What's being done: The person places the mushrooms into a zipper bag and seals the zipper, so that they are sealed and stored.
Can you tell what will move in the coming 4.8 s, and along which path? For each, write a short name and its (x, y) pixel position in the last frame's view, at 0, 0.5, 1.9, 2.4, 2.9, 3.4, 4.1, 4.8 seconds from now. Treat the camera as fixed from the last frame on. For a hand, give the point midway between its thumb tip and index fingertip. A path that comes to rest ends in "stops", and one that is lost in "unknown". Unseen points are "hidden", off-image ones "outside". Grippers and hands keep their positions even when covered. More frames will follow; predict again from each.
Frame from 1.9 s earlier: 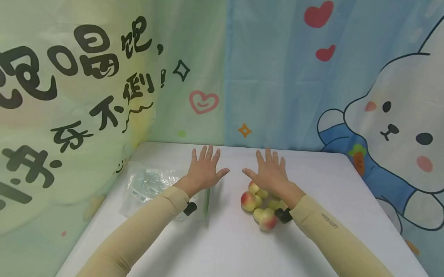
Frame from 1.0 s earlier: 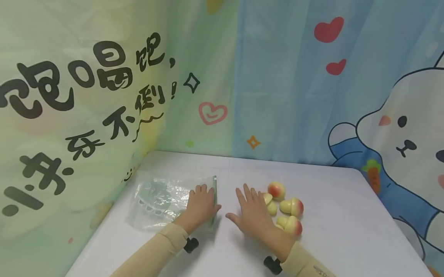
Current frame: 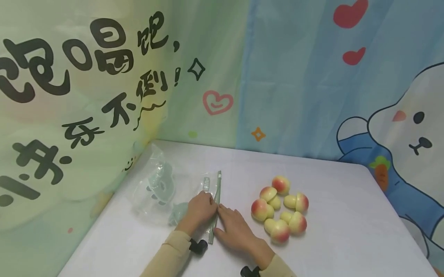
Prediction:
clear zipper bag with green print: (175, 197) (176, 195) (184, 189) stops
yellow and red toy mushroom: (262, 210) (262, 210) (262, 210) (262, 210) (259, 208) (257, 209) (250, 198) (223, 191)
left hand: (219, 202) (214, 195) (212, 187) (212, 187) (210, 187) (211, 188) stops
right hand: (222, 214) (222, 212) (251, 195) (265, 198) (261, 204) (260, 206) (253, 196) (229, 187)

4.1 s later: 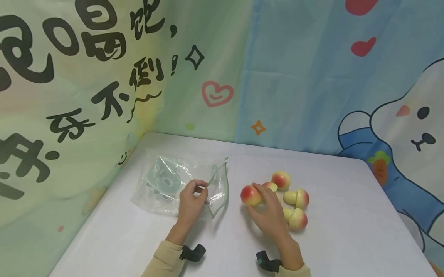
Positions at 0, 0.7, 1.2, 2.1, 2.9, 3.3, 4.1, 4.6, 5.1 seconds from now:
yellow and red toy mushroom: (251, 195) (223, 188) (222, 192) (218, 198) stops
yellow and red toy mushroom: (277, 225) (277, 225) (277, 225) (277, 225) (277, 225) (277, 225) (265, 225) (259, 219) (242, 198)
right hand: (254, 193) (230, 184) (228, 189) (220, 195) (241, 189) (270, 204) (271, 221) (265, 215) (249, 195)

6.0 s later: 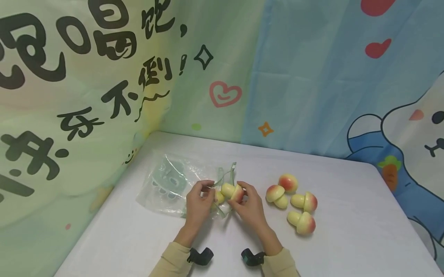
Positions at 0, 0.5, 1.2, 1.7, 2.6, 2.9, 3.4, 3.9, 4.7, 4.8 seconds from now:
yellow and red toy mushroom: (233, 192) (228, 192) (225, 194) (222, 191) stops
yellow and red toy mushroom: (277, 196) (277, 196) (277, 196) (277, 196) (277, 196) (276, 194) (275, 195) (271, 194) (239, 192) (237, 193)
right hand: (239, 190) (234, 190) (228, 192) (235, 187) (278, 178) (280, 183) (277, 189) (272, 189) (243, 188) (241, 189)

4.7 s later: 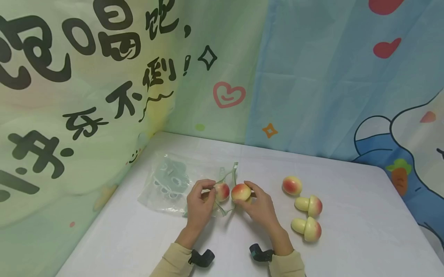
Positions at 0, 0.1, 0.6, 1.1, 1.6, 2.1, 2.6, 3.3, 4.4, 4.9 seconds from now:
yellow and red toy mushroom: (241, 193) (239, 194) (235, 195) (230, 197) (227, 200) (225, 201) (222, 198) (217, 201) stops
left hand: (221, 186) (221, 186) (223, 187) (224, 188) (223, 192) (227, 194) (225, 192) (221, 189) stops
right hand: (245, 189) (243, 190) (239, 192) (235, 195) (232, 196) (231, 197) (229, 196) (259, 187) (319, 215) (308, 222)

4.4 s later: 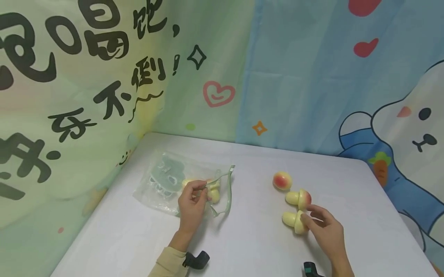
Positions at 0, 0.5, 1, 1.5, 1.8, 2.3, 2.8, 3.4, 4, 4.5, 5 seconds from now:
yellow and red toy mushroom: (296, 222) (296, 223) (288, 218) (266, 206) (250, 201) (229, 195) (224, 197) (219, 197) (216, 198) stops
right hand: (308, 208) (298, 215) (288, 212) (270, 202) (257, 198) (238, 193) (231, 194) (224, 195) (230, 192) (279, 182) (312, 189)

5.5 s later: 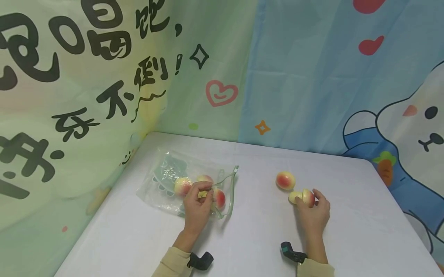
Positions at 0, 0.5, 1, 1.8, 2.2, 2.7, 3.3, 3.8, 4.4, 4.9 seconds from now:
yellow and red toy mushroom: (302, 199) (295, 196) (260, 194) (232, 201) (223, 200) stops
yellow and red toy mushroom: (285, 181) (285, 181) (285, 181) (285, 181) (285, 181) (285, 181) (285, 181) (285, 181) (285, 180) (276, 185)
right hand: (309, 192) (300, 192) (266, 190) (239, 197) (230, 200) (229, 200) (283, 182) (293, 176) (288, 176) (279, 182)

